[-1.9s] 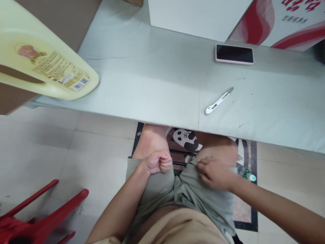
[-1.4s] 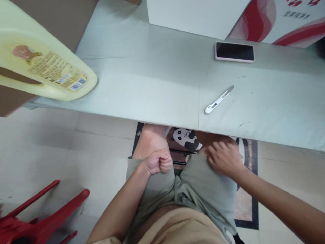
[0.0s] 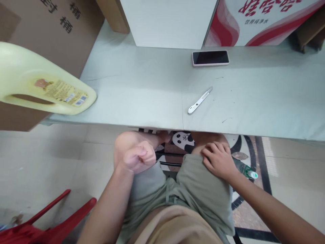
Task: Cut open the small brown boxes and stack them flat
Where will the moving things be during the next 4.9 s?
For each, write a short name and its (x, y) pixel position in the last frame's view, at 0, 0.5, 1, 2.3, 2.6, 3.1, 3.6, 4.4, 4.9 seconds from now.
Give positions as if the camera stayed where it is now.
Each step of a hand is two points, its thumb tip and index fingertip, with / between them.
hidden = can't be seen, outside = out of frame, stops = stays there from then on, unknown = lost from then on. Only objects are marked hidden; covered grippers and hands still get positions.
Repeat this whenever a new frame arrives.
small brown cardboard box: (115, 15) (115, 15) (115, 15) (140, 76) (154, 94) (142, 90) (135, 95) (137, 97) (121, 106)
left hand: (148, 151)/(137, 156) (120, 83)/(117, 97) (84, 76)/(98, 93) (75, 85)/(78, 79) (90, 72)/(125, 78) (104, 70)/(104, 65) (113, 78)/(122, 76) (118, 84)/(127, 81) unknown

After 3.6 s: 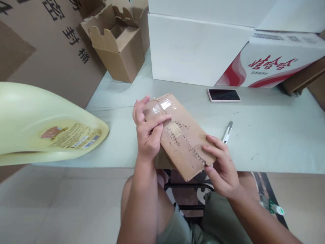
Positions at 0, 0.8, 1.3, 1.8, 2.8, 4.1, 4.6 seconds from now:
small brown cardboard box: (180, 138) (181, 139) (160, 149) (192, 133) (184, 134) stops
right hand: (203, 165)/(203, 146) (208, 169)/(214, 146) (205, 175)/(205, 147) (209, 162)/(215, 130) (185, 164)/(188, 150) (187, 160)/(182, 159) (190, 153)/(197, 171)

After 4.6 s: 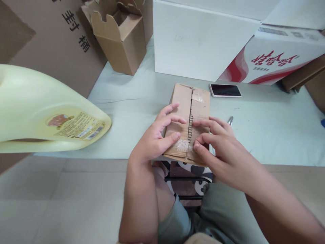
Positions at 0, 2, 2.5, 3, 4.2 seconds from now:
white utility knife: (230, 121) hidden (269, 179) (260, 182) (263, 144)
small brown cardboard box: (189, 125) (191, 122) (198, 117) (199, 118) (197, 116)
left hand: (181, 134)/(185, 125) (180, 128)/(186, 122) (197, 131)/(197, 122) (196, 132)/(199, 125) (193, 129)/(192, 123)

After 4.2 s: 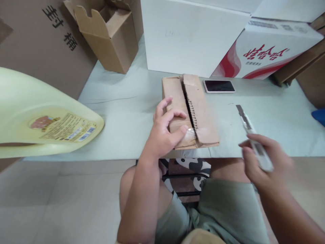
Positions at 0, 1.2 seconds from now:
small brown cardboard box: (189, 113) (205, 114)
left hand: (185, 126)/(184, 121) (178, 124)/(170, 111)
right hand: (244, 151)/(244, 140) (213, 144)/(209, 145)

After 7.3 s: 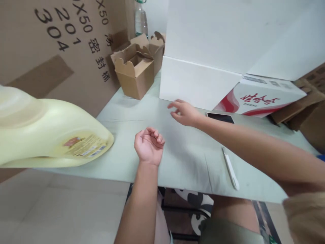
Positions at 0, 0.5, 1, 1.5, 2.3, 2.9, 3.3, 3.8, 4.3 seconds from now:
small brown cardboard box: (134, 72) (134, 73) (184, 157) (203, 170) (209, 161) (207, 157) (202, 160) (204, 161) (204, 161)
left hand: (146, 129)/(151, 133) (134, 130)/(136, 135) (128, 127)/(136, 122) (162, 131)/(174, 128) (171, 150)/(168, 153) (175, 148)/(168, 151) (184, 144)/(182, 131) (182, 143)/(186, 133) (181, 144)/(185, 137)
right hand: (172, 113)/(167, 109) (134, 85)/(131, 82) (213, 180)/(215, 183) (249, 206)/(234, 188) (252, 173)/(253, 152) unknown

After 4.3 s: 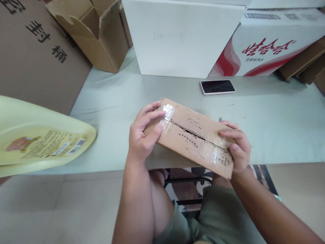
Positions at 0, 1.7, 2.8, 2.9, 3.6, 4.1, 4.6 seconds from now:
white utility knife: (221, 120) (221, 120) (221, 120) (228, 135) (300, 166) (254, 201) (246, 201)
small brown cardboard box: (195, 138) (186, 104) (190, 124) (191, 123) (194, 119) stops
right hand: (230, 144)/(218, 137) (244, 165)/(221, 124) (217, 147)/(206, 134) (224, 140)/(225, 129) (266, 181)/(273, 164) (243, 192)/(233, 190) (232, 192)/(225, 188)

